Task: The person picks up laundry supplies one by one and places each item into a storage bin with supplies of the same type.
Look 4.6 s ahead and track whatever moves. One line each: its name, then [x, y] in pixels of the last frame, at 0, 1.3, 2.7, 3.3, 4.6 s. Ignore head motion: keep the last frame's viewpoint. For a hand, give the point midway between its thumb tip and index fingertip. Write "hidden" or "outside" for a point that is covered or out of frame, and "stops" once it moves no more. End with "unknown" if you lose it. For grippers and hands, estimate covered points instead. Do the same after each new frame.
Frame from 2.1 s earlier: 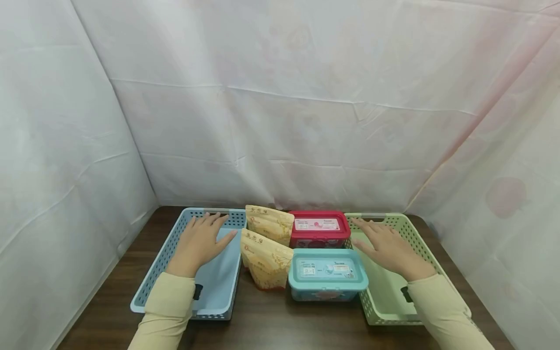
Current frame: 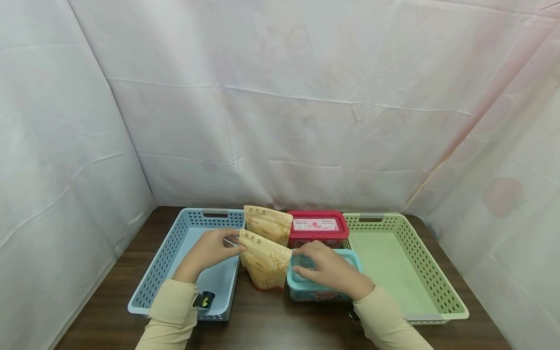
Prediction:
yellow stand-up pouch: [265, 262] [265, 261] [264, 252] [263, 242] [260, 235]
left hand: [241, 244] [244, 247] [242, 234] [239, 220] [233, 220]
right hand: [290, 265] [286, 274] [280, 265] [282, 255] [283, 236]

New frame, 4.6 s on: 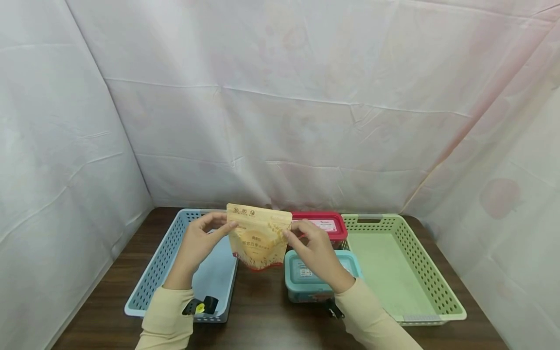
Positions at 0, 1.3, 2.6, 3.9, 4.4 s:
yellow stand-up pouch: [258, 236] [255, 235] [213, 226] [208, 227] [206, 230]
left hand: [231, 221] [223, 219] [176, 211] [173, 215] [173, 220]
right hand: [282, 237] [284, 224] [239, 216] [229, 217] [226, 222]

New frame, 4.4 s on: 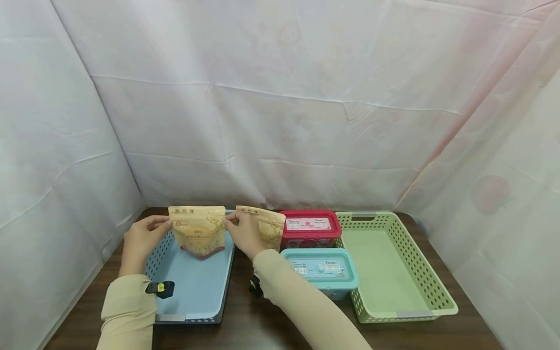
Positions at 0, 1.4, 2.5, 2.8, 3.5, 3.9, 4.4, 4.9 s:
left hand: [165, 221] [170, 216] [171, 215] [170, 217] [178, 213] [183, 215] [197, 217] [211, 219]
right hand: [220, 222] [220, 221] [217, 220] [215, 223] [218, 225] [223, 226] [238, 228] [253, 229]

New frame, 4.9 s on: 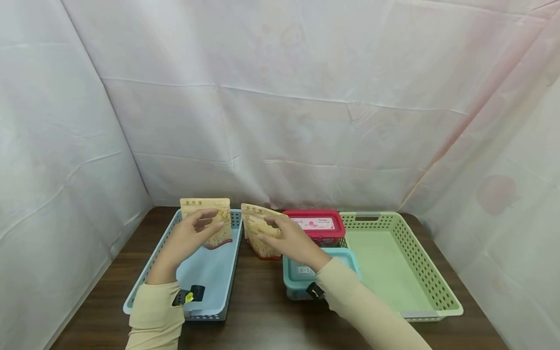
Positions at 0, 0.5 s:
right hand: [257, 228] [270, 229]

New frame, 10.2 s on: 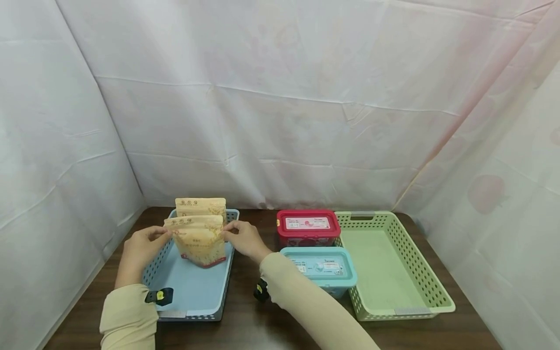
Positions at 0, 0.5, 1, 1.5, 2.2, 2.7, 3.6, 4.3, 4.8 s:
left hand: [164, 234] [164, 235] [166, 234] [165, 234] [163, 227] [163, 223] [184, 220] [223, 225] [249, 234]
right hand: [218, 235] [217, 236] [215, 237] [214, 236] [215, 228] [217, 224] [244, 229] [279, 230] [302, 235]

